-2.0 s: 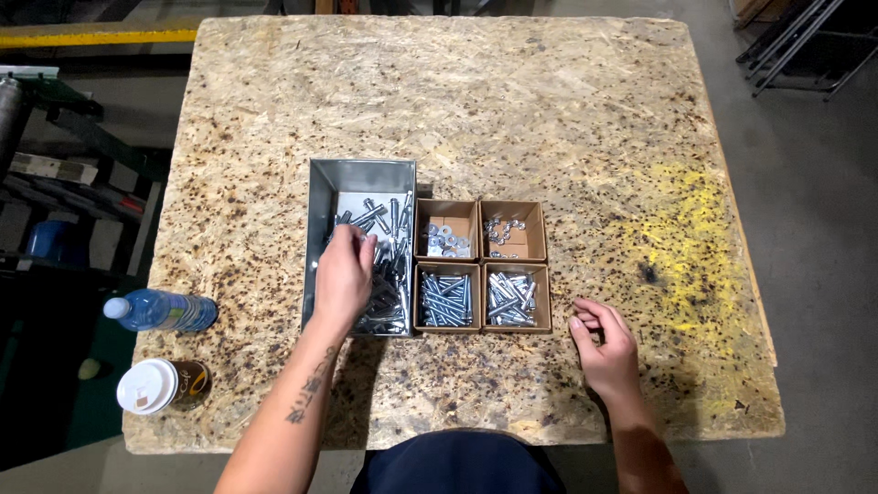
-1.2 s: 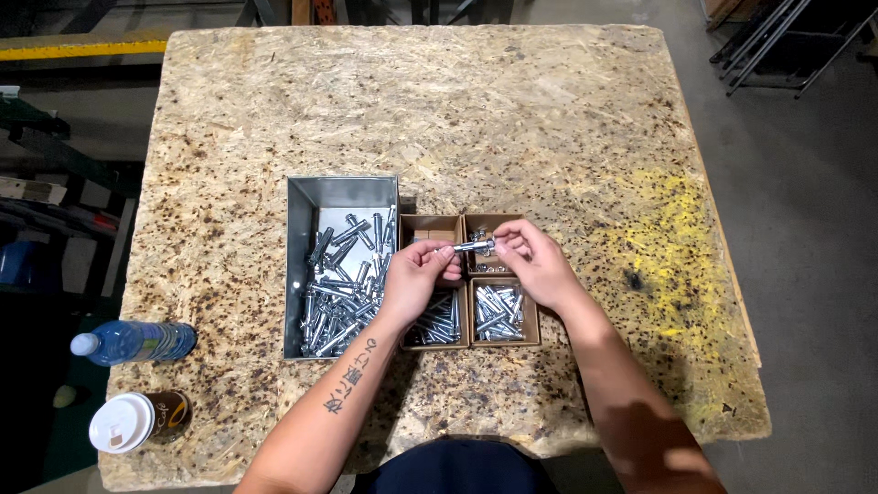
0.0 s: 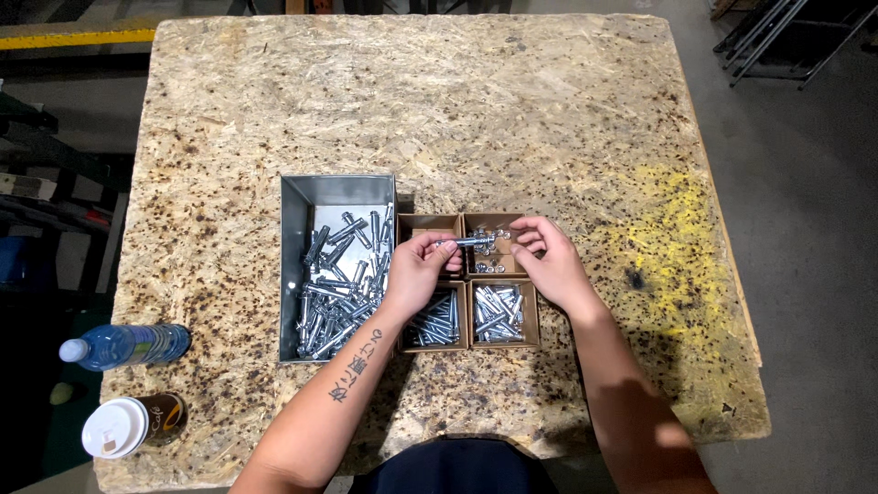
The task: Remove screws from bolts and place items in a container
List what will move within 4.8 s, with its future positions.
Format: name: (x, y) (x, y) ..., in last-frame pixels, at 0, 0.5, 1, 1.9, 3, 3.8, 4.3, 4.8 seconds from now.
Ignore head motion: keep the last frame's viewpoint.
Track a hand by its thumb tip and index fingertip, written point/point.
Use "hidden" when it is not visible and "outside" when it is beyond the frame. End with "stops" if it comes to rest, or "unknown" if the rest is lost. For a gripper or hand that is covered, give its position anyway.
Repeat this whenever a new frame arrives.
steel sleeve anchor bolt: (468, 242) (444, 262) hidden hidden hidden hidden hidden hidden
steel sleeve anchor bolt: hidden hidden hidden hidden (471, 238) (467, 238) (463, 276) hidden
left hand: (450, 243)/(454, 238) (436, 271)/(437, 264) (419, 329)/(400, 274) (355, 313)/(353, 303) (448, 239)/(455, 237) (448, 238)/(453, 237) (444, 275)/(439, 274) (434, 317)/(426, 281)
right hand: (512, 257)/(512, 233) (527, 288)/(527, 272) (535, 331)/(556, 289) (569, 337)/(579, 314) (502, 252)/(495, 237) (508, 252)/(506, 236) (517, 303)/(516, 281) (521, 335)/(538, 290)

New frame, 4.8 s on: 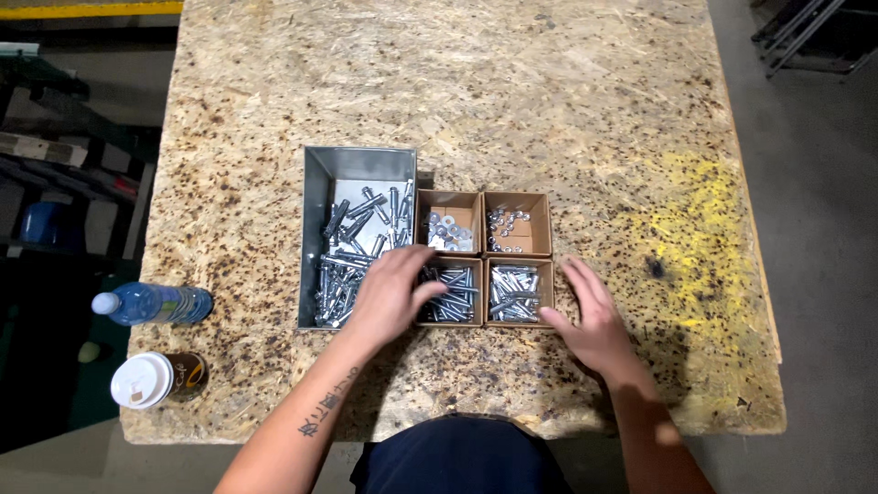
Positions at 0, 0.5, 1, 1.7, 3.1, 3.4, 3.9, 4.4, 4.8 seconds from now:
steel sleeve anchor bolt: hidden hidden (483, 234) (489, 213) (483, 219) (483, 217) (462, 213) (476, 219) (435, 220)
left hand: (449, 292)/(441, 257) (374, 272)/(366, 267) (464, 236)/(468, 225) (468, 212)/(471, 208) (465, 216)/(467, 212) (466, 216)/(469, 213) (443, 215)/(445, 209) (460, 220)/(462, 214) (423, 219)/(424, 214)
right hand: (534, 314)/(554, 271) (566, 310)/(574, 287) (517, 229)/(508, 254) (521, 215)/(512, 212) (510, 228)/(509, 213) (515, 232)/(518, 208) (522, 236)/(527, 216) (531, 244)/(532, 209) (547, 263)/(555, 239)

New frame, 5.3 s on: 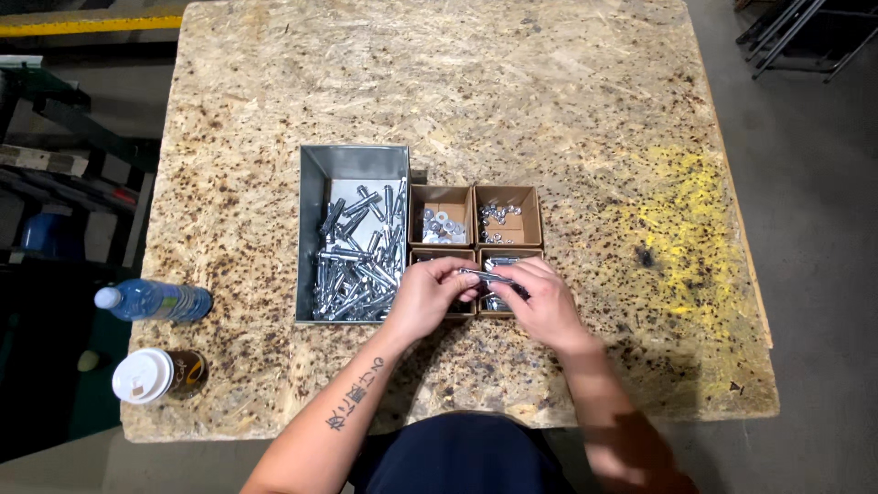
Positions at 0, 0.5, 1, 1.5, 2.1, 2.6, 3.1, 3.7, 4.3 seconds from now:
steel sleeve anchor bolt: hidden hidden hidden hidden (445, 249) (477, 238) (480, 227) (484, 215) (486, 211)
left hand: (474, 279)/(476, 267) (360, 292)/(356, 280) (377, 269)/(381, 254) (349, 280)/(354, 284) (436, 255)/(436, 243) (471, 247)/(472, 246) (477, 228)/(478, 228) (476, 210)/(478, 215) (478, 205)/(479, 210)
right hand: (496, 286)/(493, 275) (579, 333)/(596, 294) (630, 366)/(630, 335) (630, 384)/(630, 359) (460, 246)/(462, 274) (495, 227)/(493, 259) (507, 221)/(499, 237) (512, 215)/(509, 206) (515, 217)/(509, 205)

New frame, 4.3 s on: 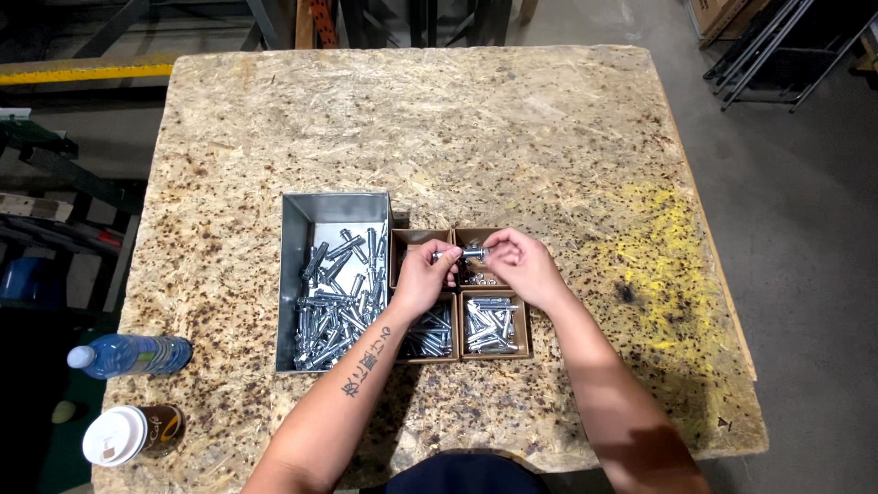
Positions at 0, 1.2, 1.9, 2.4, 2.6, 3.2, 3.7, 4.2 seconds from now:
gray metal bin of anchor bolts: (333, 281) (333, 281) (333, 281) (333, 281) (333, 281) (339, 282) (335, 338) (331, 336)
cardboard box of washers: (421, 248) (421, 248) (421, 248) (423, 280) (424, 312) stops
cardboard box of nuts: (486, 257) (486, 257) (486, 257) (490, 288) (494, 314) stops
cardboard box of screws: (427, 329) (427, 329) (427, 329) (428, 348) (430, 384) (429, 392) stops
cardboard box of metal sleeves: (494, 325) (494, 325) (494, 325) (497, 357) (502, 385) stops
steel sleeve anchor bolt: (465, 254) (411, 264) hidden hidden hidden hidden hidden hidden
left hand: (457, 249)/(459, 253) (401, 267)/(403, 268) (423, 339)/(415, 299) (418, 313)/(423, 311) (418, 348)/(423, 351) (369, 387)/(359, 379) (371, 435)/(365, 436) (383, 333)/(372, 334)
right hand: (494, 259)/(487, 247) (498, 285)/(498, 272) (504, 328)/(506, 304) (481, 329)/(479, 327) (479, 357)/(488, 358) (488, 372)/(484, 354) (487, 379)/(483, 365) (485, 390)/(482, 375)

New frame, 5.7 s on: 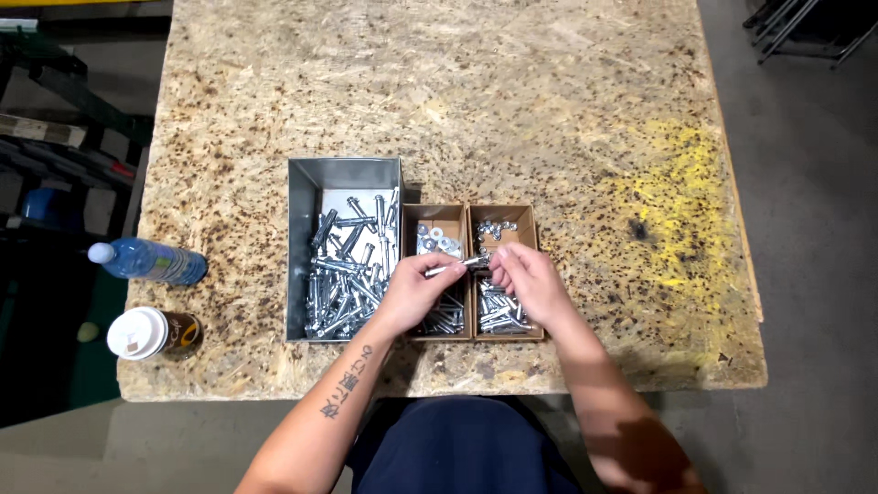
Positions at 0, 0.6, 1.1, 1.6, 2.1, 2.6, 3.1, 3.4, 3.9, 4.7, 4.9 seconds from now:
steel sleeve anchor bolt: (457, 266) (450, 251) (465, 237) (475, 244) (470, 239) (475, 235) (427, 236) (477, 283) hidden hidden hidden
left hand: (466, 267)/(470, 261) (463, 255)/(462, 245) (475, 239)/(474, 232) (479, 248)/(481, 240) (478, 241)/(478, 232) (484, 240)/(482, 233) (430, 243)/(422, 240) (479, 285)/(476, 286) (425, 314)/(406, 269) (372, 262)/(380, 271) (376, 270)/(364, 270)
right hand: (502, 252)/(492, 268) (487, 259)/(480, 250) (498, 288)/(496, 259) (502, 279)/(510, 236) (497, 294)/(499, 245) (515, 275)/(518, 270) (537, 287)/(540, 265) (488, 301)/(487, 267) (520, 324)/(540, 273) (547, 303)/(552, 274) (541, 304)/(546, 271)

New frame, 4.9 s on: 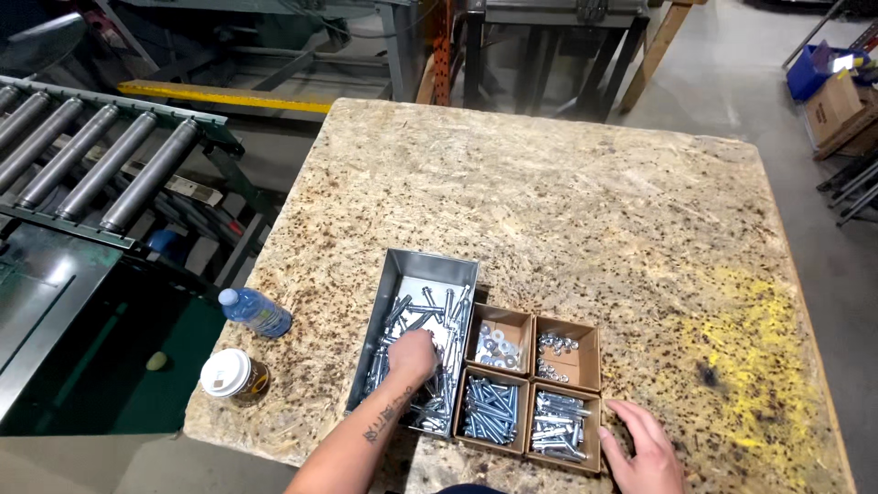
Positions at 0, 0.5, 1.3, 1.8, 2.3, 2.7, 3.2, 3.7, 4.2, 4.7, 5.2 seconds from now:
steel sleeve anchor bolt: hidden (508, 356) (534, 367) (539, 360) (537, 357) (542, 353) (542, 349) (485, 353) hidden hidden hidden
left hand: (434, 361)/(423, 358) (506, 359)/(508, 343) (525, 363)/(529, 370) (526, 358)/(531, 364) (526, 353)/(533, 355) (527, 349)/(534, 351) (529, 346)/(536, 347) (478, 351)/(474, 350) (500, 413)/(490, 414) (418, 342)/(423, 348) (539, 385)/(536, 381)
right hand: (598, 433)/(605, 399) (555, 395)/(548, 403) (561, 369)/(556, 391) (566, 364)/(558, 384) (565, 362)/(556, 369) (569, 366)/(565, 357) (569, 365)/(571, 349) (592, 400)/(596, 383) (566, 443)/(565, 416) (608, 440)/(622, 406) (554, 389)/(547, 404)

